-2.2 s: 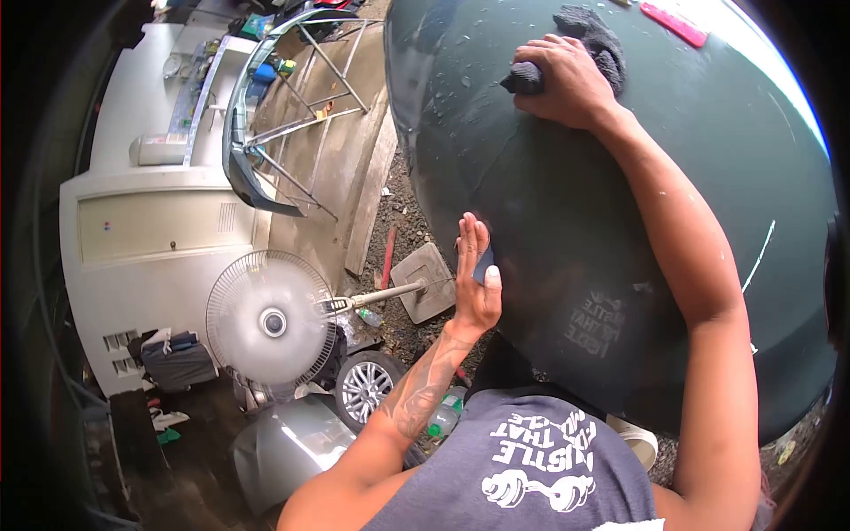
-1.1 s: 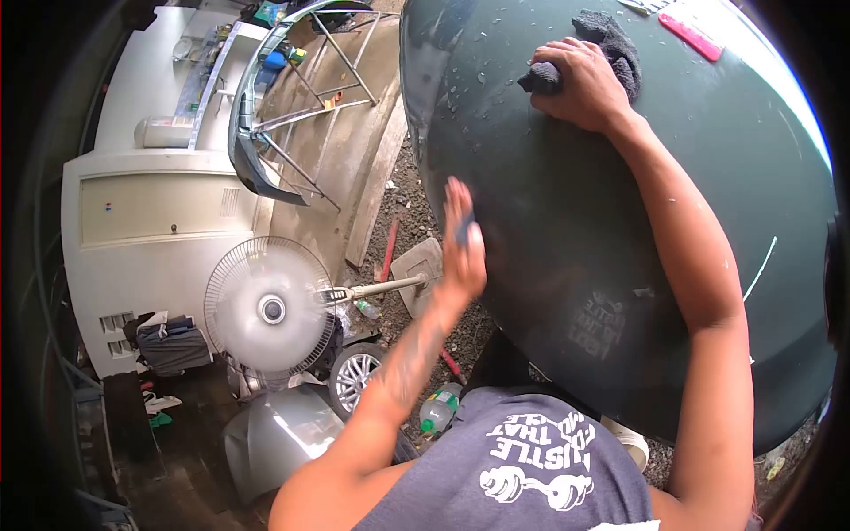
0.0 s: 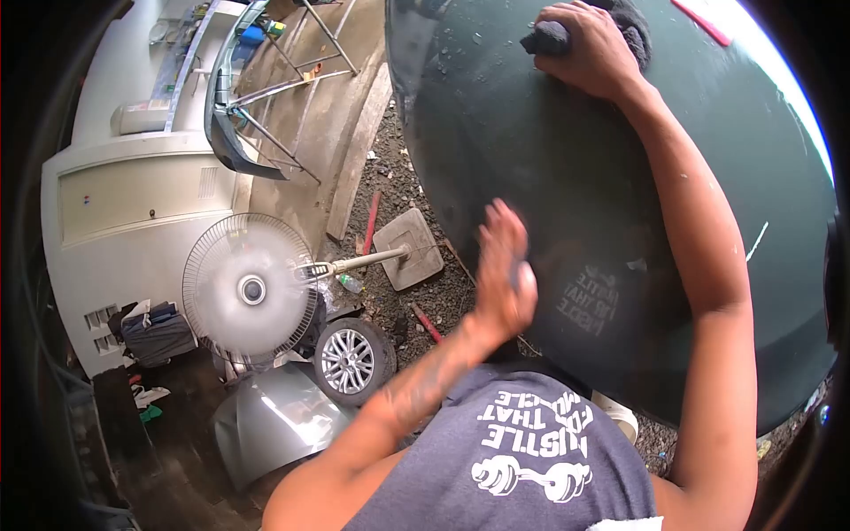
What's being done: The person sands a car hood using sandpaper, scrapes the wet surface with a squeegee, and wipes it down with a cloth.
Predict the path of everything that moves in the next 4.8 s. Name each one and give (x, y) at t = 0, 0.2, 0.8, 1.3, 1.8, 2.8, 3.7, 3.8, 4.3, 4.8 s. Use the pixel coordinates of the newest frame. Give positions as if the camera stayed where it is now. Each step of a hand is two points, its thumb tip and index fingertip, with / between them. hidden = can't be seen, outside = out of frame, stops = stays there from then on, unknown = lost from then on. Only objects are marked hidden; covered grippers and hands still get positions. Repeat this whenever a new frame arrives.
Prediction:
small dark sandpaper piece: (517, 268) (480, 157) (557, 311) (487, 167) (535, 287) (459, 230) (488, 280) (452, 230) (460, 249) (467, 252)
dark gray cloth: (622, 27) (625, 36) (644, 62) (655, 73) (646, 72) (639, 75) (639, 73) stops
left hand: (516, 245)/(500, 193) (505, 182)/(481, 132) (560, 298)/(552, 243) (511, 187)/(483, 139) (533, 273)/(507, 227) (475, 240)/(447, 212) (496, 283)/(468, 250) (474, 244)/(446, 215) (464, 242)/(443, 209) (470, 249)/(451, 212)
right hand: (547, 58)/(549, 34) (548, 58)/(548, 34) (585, 99)/(578, 74) (615, 96)/(617, 69) (610, 90)/(613, 65) (606, 92)/(609, 66) (606, 93)/(606, 66) (608, 92)/(608, 65) (609, 96)/(609, 69) (613, 97)/(609, 73)

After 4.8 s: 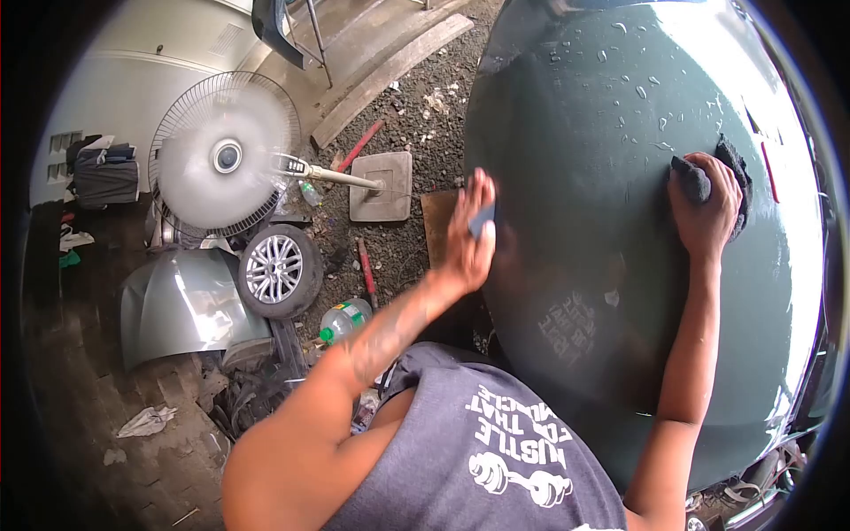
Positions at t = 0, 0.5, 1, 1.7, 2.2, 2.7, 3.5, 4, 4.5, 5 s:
small dark sandpaper piece: (482, 219) (476, 119) (489, 220) (519, 170) (559, 261) (584, 182) (556, 120) (563, 193) (568, 192) (573, 154)
left hand: (487, 217)/(486, 175) (488, 141)/(482, 107) (501, 209)/(490, 163) (530, 180)/(522, 136) (564, 260)/(563, 203) (584, 208)/(590, 160) (568, 148)/(566, 108) (576, 182)/(582, 138) (576, 194)/(587, 149) (582, 179)/(581, 133)
right hand: (680, 176)/(691, 160) (681, 175)/(692, 158) (680, 171)/(691, 157) (678, 173)/(691, 153) (673, 170)/(691, 148) (663, 170)/(678, 154) (665, 164)/(682, 140) (657, 169)/(674, 142) (660, 166)/(679, 141) (665, 162)/(683, 138)

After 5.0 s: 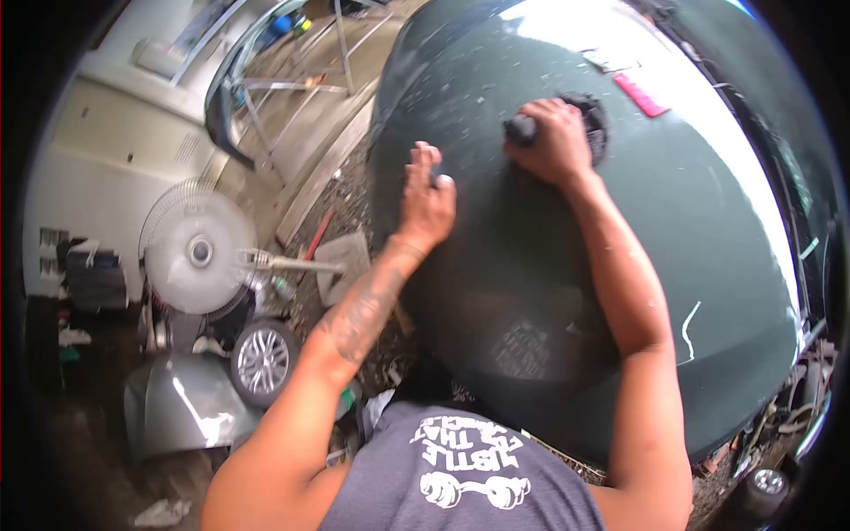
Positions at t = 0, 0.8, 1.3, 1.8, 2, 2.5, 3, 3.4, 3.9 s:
small dark sandpaper piece: (436, 174) (480, 266) (496, 292) (435, 163) (468, 190) (525, 104) (531, 105) (521, 112) (508, 107)
dark gray cloth: (579, 122) (582, 122) (584, 123) (555, 133) (555, 133) (559, 74) stops
red squeegee: (640, 94) (640, 94) (640, 94) (640, 94) (635, 94) (741, 106) (689, 131) (425, 228) (753, 204)
left hand: (449, 190)/(438, 156) (486, 254)/(476, 210) (498, 284)/(505, 237) (452, 172)/(437, 138) (475, 183)/(467, 142) (527, 103)/(530, 81) (532, 107)/(536, 83) (522, 111)/(534, 87) (510, 106)/(523, 81)
right hand: (511, 143)/(520, 115) (511, 141)/(520, 107) (509, 142)/(517, 110) (572, 87)/(600, 55) (627, 99)/(649, 76) (740, 113)/(745, 110) (696, 142)/(700, 137) (439, 240)/(446, 229) (756, 197)/(759, 191)

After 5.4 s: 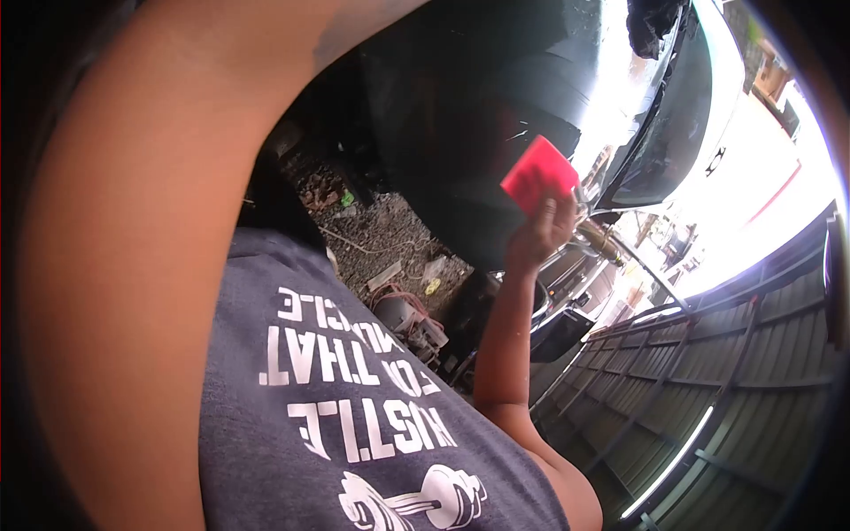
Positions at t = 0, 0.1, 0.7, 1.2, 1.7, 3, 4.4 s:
small dark sandpaper piece: hidden hidden hidden hidden outside outside (521, 10)
red squeegee: hidden hidden hidden (569, 124) (552, 184) (589, 167) (602, 187)

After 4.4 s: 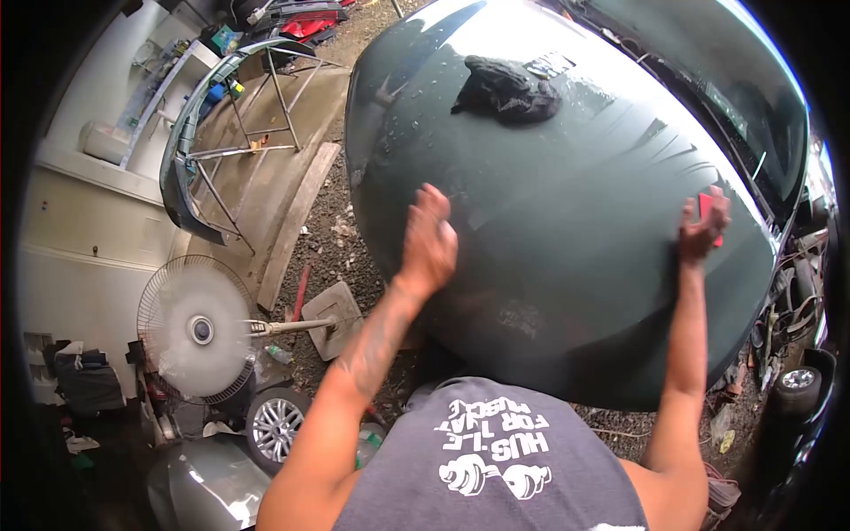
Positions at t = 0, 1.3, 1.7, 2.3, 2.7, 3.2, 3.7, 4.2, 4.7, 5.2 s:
small dark sandpaper piece: (441, 230) (441, 205) (472, 251) (386, 181) (391, 185) (436, 246) (440, 239) (395, 174) (403, 207) (457, 267)
dark gray cloth: (507, 92) (547, 101) stops
left hand: (442, 223)/(431, 191) (448, 211)/(435, 179) (471, 248)/(467, 210) (402, 193)/(386, 169) (410, 200)/(392, 176) (441, 242)/(430, 209) (441, 230)/(434, 195) (412, 194)/(402, 166) (418, 211)/(404, 187) (453, 256)/(449, 220)
right hand: (685, 195)/(706, 181) (550, 136)/(545, 99) (555, 128)/(561, 111) (558, 127)/(557, 102) (541, 133)/(552, 99) (546, 131)/(552, 97) (554, 128)/(552, 90) stops

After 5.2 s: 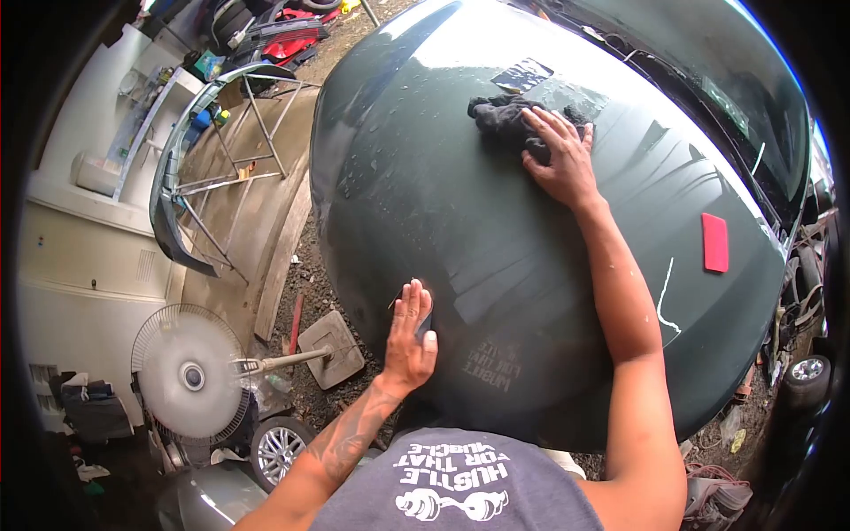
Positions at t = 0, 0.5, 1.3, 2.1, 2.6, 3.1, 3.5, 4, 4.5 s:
small dark sandpaper piece: (424, 325) (396, 252) (393, 232) (377, 251) (449, 360) (419, 309) (395, 284) (382, 258) (443, 365)
dark gray cloth: (517, 123) (515, 124) (515, 125) (511, 126) (517, 138) (531, 148) (531, 151) (544, 150) (549, 147)
left hand: (419, 313)/(413, 273) (404, 255)/(391, 220) (412, 251)/(399, 217) (398, 266)/(378, 233) (443, 348)/(438, 306) (422, 306)/(411, 266) (402, 285)/(387, 248) (400, 275)/(385, 239) (432, 343)/(421, 301)
right hand: (527, 154)/(525, 110) (527, 152)/(525, 109) (527, 150)/(525, 109) (528, 154)/(530, 141) (526, 153)/(511, 143) (513, 164)/(529, 161) (519, 160)/(521, 145) (517, 167)/(521, 158) (519, 161)/(532, 157)

